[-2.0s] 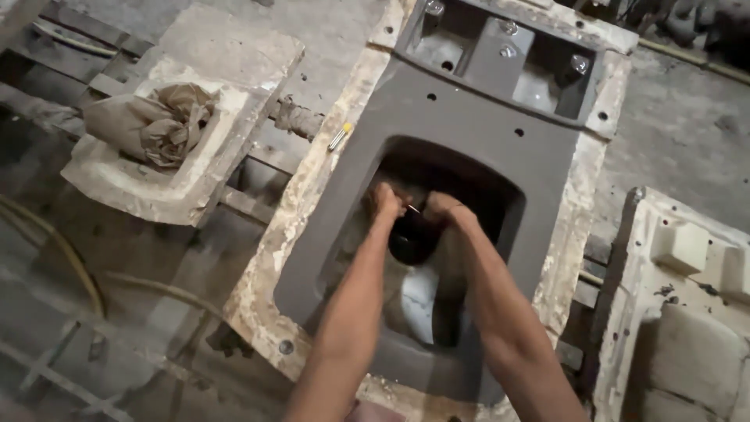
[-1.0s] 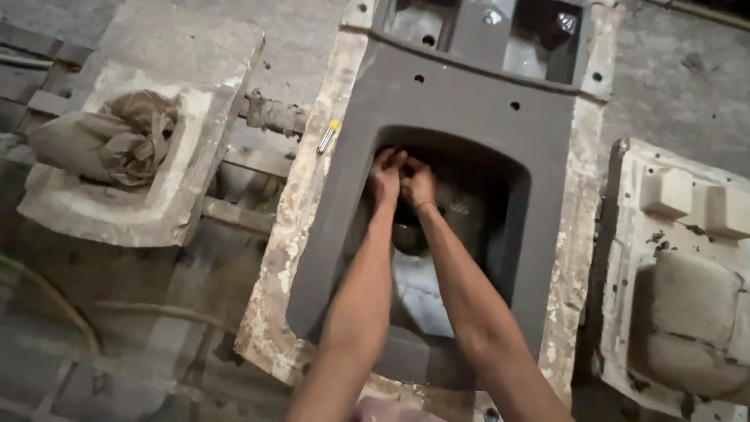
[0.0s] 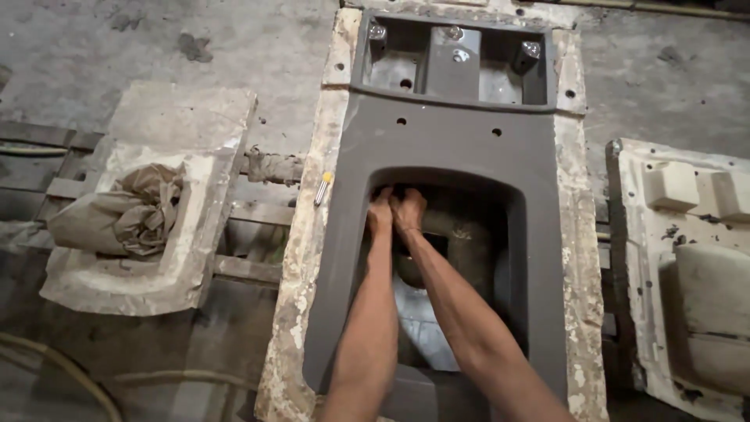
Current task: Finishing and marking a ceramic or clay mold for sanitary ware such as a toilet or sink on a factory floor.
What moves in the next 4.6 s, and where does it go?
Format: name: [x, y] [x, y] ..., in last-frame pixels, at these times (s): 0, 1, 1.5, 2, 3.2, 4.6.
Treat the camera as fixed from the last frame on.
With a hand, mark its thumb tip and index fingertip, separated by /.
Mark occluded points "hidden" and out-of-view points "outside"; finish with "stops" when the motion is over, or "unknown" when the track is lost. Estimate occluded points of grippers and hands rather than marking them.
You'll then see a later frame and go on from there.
left hand: [388, 187]/[378, 183] [390, 188]/[380, 185] [397, 206]/[395, 204] [400, 187]/[394, 191] [393, 186]/[388, 189] [402, 188]/[396, 186]
right hand: [392, 193]/[399, 193] [395, 192]/[400, 192] [412, 223]/[418, 218] [396, 201]/[405, 190] [397, 191]/[402, 188] [398, 202]/[404, 196]

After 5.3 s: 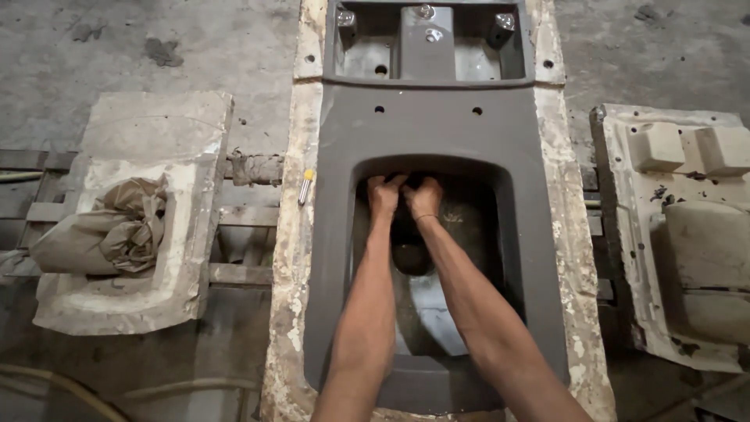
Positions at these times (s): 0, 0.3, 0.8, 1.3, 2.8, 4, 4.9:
left hand: [403, 177]/[401, 176] [404, 174]/[401, 170] [403, 176]/[406, 173] [411, 183]/[401, 190] [418, 178]/[422, 175] [434, 182]/[429, 176] [432, 179]/[428, 184]
right hand: [404, 184]/[417, 181] [409, 184]/[412, 184] [410, 180]/[416, 181] [406, 206]/[410, 199] [426, 181]/[434, 179] [429, 192]/[439, 189] [435, 186]/[445, 185]

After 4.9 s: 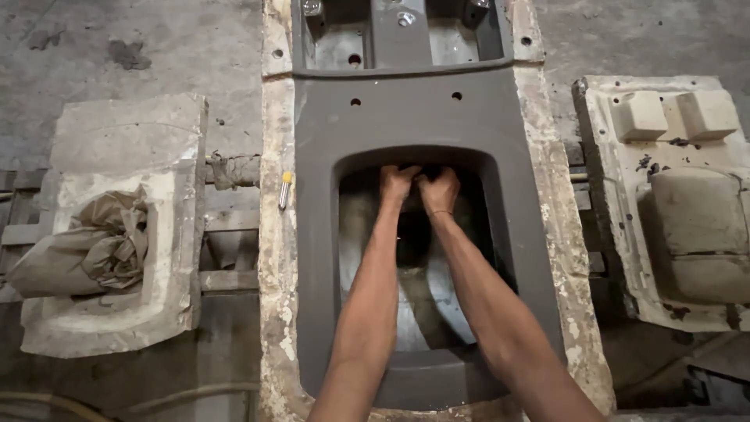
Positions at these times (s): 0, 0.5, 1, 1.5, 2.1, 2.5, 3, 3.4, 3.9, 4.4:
left hand: [418, 166]/[414, 172] [422, 165]/[414, 167] [414, 177]/[403, 180] [430, 168]/[428, 167] [430, 165]/[426, 174] [431, 165]/[426, 168] [432, 168]/[418, 177] [419, 183]/[402, 187] [442, 173]/[438, 169] [441, 172]/[438, 180]
right hand: [422, 173]/[432, 171] [429, 173]/[434, 171] [437, 213]/[439, 205] [427, 178]/[441, 175] [434, 174]/[446, 180] [432, 174]/[447, 175] [433, 177]/[446, 176] [437, 209]/[443, 203] [442, 181]/[448, 177] [440, 181]/[458, 183]

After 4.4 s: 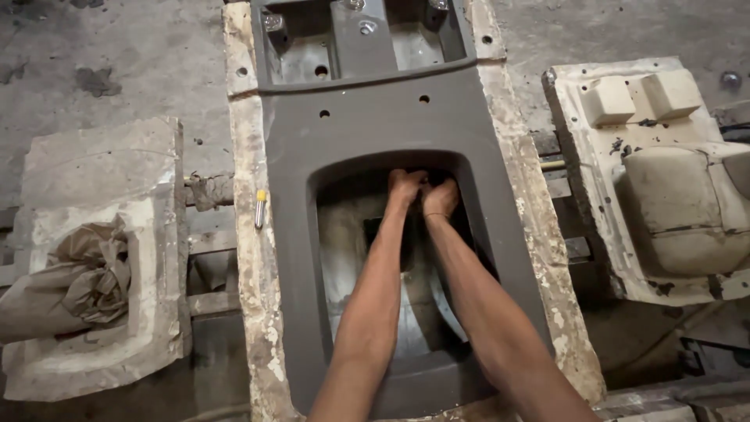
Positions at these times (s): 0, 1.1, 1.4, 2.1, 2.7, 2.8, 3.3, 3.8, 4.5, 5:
thin metal hole-punching tool: hidden hidden [404, 209] [463, 275] [471, 272] [473, 254] [511, 211] hidden hidden hidden
left hand: [424, 172]/[421, 180] [429, 173]/[428, 182] [402, 195]/[396, 190] [320, 199]/[333, 174] [336, 234]/[331, 206] [403, 254]/[410, 232] [523, 202]/[527, 192] [522, 203]/[510, 209] [526, 207]/[520, 202] [518, 217]/[517, 207]
right hand: [423, 181]/[441, 182] [442, 183]/[443, 186] [405, 225]/[412, 222] [462, 284]/[464, 278] [462, 282]/[472, 270] [459, 267]/[467, 255] [506, 211]/[509, 211] [515, 210]/[524, 208] [525, 215]/[531, 216] [533, 213]/[528, 211]

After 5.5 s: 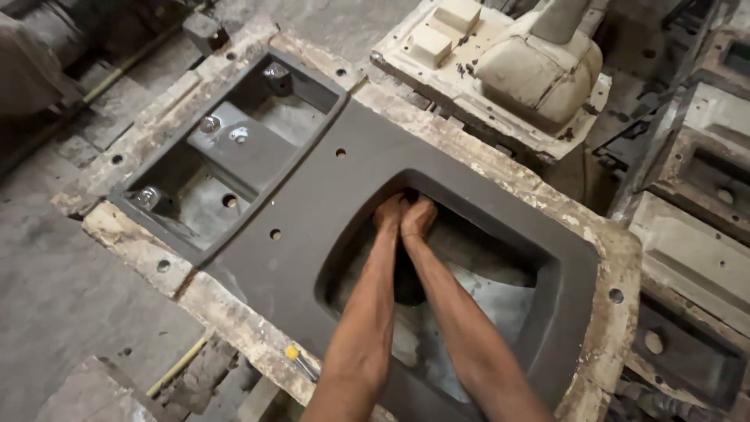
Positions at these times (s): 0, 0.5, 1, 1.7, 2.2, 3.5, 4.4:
left hand: [406, 197]/[400, 195] [413, 194]/[407, 191] [406, 197]/[397, 204] [417, 201]/[410, 210] [440, 195]/[438, 189] [440, 196]/[442, 200] [441, 216]/[438, 217]
right hand: [404, 198]/[413, 193] [410, 194]/[421, 191] [412, 197]/[420, 191] [435, 242]/[439, 250] [432, 209]/[436, 198] [440, 206]/[449, 209] [446, 253]/[448, 257]

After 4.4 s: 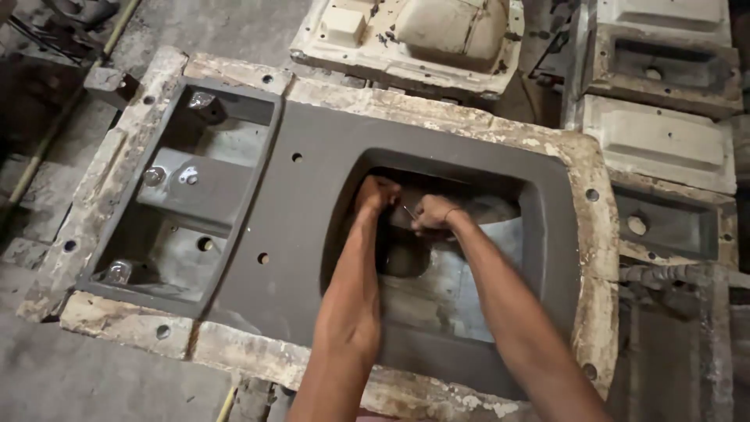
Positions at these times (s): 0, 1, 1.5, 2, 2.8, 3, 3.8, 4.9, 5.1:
thin metal hole-punching tool: [409, 212] hidden hidden hidden [417, 193] hidden hidden hidden hidden
left hand: [397, 189]/[395, 191] [404, 169]/[399, 169] [404, 170]/[402, 168] [404, 172]/[399, 173] [405, 188]/[409, 185] [412, 181]/[415, 178] [413, 177]/[409, 170] stops
right hand: [412, 222]/[415, 225] [405, 185]/[415, 186] [405, 182]/[413, 178] [414, 182]/[418, 173] [413, 210]/[411, 207] [402, 199]/[411, 192] [415, 190]/[421, 187] [422, 185]/[423, 178] [419, 198]/[418, 191]

